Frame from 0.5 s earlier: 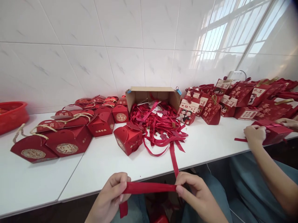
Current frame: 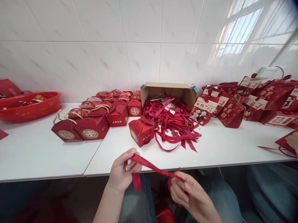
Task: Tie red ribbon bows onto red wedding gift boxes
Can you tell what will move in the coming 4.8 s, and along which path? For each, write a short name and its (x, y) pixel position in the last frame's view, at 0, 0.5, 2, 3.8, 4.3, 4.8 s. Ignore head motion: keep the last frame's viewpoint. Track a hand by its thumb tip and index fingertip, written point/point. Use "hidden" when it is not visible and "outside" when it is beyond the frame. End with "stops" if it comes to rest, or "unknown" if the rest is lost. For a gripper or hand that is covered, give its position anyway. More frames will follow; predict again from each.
red satin ribbon: (156, 168) (151, 185) (149, 175) hidden hidden hidden
plain red wedge-shaped gift box: hidden hidden (52, 156) (52, 156) (77, 144) (123, 166)
left hand: (135, 153)/(127, 164) (150, 175)/(146, 187) (145, 174)/(150, 184) (47, 166)/(42, 169) (66, 135)/(35, 140) (114, 156)/(93, 140)
right hand: (183, 184)/(183, 192) (159, 177)/(154, 192) (161, 187)/(144, 186) unknown

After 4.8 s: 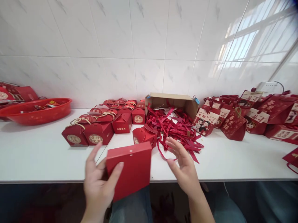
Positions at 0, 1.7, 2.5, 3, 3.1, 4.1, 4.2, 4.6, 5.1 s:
plain red wedge-shaped gift box: (130, 170) hidden (129, 154) (137, 148) (138, 148) (138, 147) (139, 148) (139, 146) (139, 143)
small red petal-top gift box: (145, 136) (143, 137) (134, 129) stops
right hand: (167, 156)/(170, 138) (152, 144)/(155, 139) (152, 137)/(149, 130) (206, 135)/(202, 136) (207, 135)/(204, 137) (174, 142)/(170, 141) (177, 143)/(173, 144) (180, 128)/(175, 128) (164, 115)/(164, 113)

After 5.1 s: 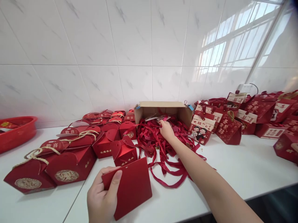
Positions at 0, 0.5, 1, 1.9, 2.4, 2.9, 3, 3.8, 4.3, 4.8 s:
plain red wedge-shaped gift box: (130, 187) (130, 188) (127, 188) (127, 187) (131, 190) (138, 201) (139, 198) (140, 199) (141, 197) (141, 192)
white folded card with wedding couple print: (156, 119) (156, 119) (158, 122) (158, 120) (159, 129) hidden hidden hidden hidden (132, 217)
left hand: (122, 168)/(117, 172) (122, 168)/(118, 173) (120, 169)/(118, 174) (120, 170)/(118, 174) (124, 171)/(122, 173) (115, 176)/(127, 174) (125, 176)/(130, 173) (136, 169)/(135, 168) (136, 169)/(131, 162) (136, 168)/(133, 168)
right hand: (158, 126)/(158, 123) (167, 127)/(168, 125) (162, 126)/(162, 124) (165, 117)/(168, 116) (171, 123)/(172, 123) (153, 174)/(145, 168) (147, 173)/(144, 167) (146, 170)/(146, 167) (146, 170)/(147, 168) (153, 150)/(150, 153)

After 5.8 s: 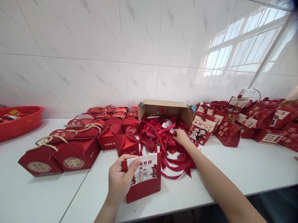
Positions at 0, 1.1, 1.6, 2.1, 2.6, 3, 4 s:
plain red wedge-shaped gift box: (143, 178) hidden outside outside outside outside (151, 210)
white folded card with wedding couple print: (143, 170) hidden outside outside outside (153, 211) (150, 200)
dark red leather handle strap with gold stud: (174, 133) outside outside outside outside (214, 209) (156, 189)
right hand: (171, 135)/(173, 132) (187, 213)/(188, 205) outside outside outside (224, 191)/(227, 188) (155, 185)/(158, 182)

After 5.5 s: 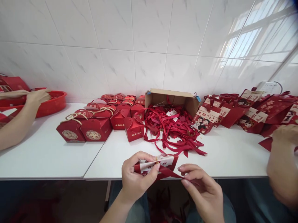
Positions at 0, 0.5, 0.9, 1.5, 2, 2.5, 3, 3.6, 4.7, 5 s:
dark red leather handle strap with gold stud: (170, 173) (174, 169) (185, 158) (173, 159) (172, 159) (172, 161) (171, 160) (172, 164) (174, 164) (174, 170)
left hand: (155, 164)/(153, 163) (156, 166)/(154, 164) (156, 169)/(154, 167) (157, 167)/(156, 166) (157, 166)/(156, 167) (156, 167)/(156, 167) (157, 167)/(154, 166) (157, 168)/(154, 167) (157, 167)/(155, 158) (158, 168)/(158, 162)
right hand: (181, 179)/(184, 181) (184, 175)/(186, 176) (191, 158)/(205, 154) (162, 155)/(158, 151) (159, 157)/(153, 157) (161, 158)/(155, 162) (163, 156)/(157, 159) (162, 160)/(158, 163) (163, 161)/(161, 166) (163, 168)/(161, 167)

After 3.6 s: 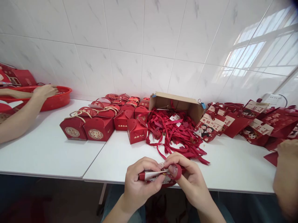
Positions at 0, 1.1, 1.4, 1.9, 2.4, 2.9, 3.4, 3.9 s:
white folded card with wedding couple print: (157, 175) (158, 174) (160, 175) (160, 172) (155, 167) (155, 168) (158, 167) (163, 166)
dark red leather handle strap with gold stud: (175, 172) (177, 172) (177, 178) (174, 173) (168, 168) (167, 168) (166, 153) (171, 153)
left hand: (162, 175)/(160, 174) (162, 174)/(161, 164) (163, 175)/(164, 169) (162, 171)/(161, 170) (162, 161)/(160, 160) (160, 162)/(162, 164) (162, 156)/(159, 157) (154, 167)/(154, 153)
right hand: (170, 167)/(165, 170) (170, 168)/(167, 173) (170, 176)/(168, 175) (163, 175)/(170, 171) (162, 169)/(170, 162) (162, 167)/(170, 167) (165, 165)/(171, 148) (172, 186)/(176, 162)

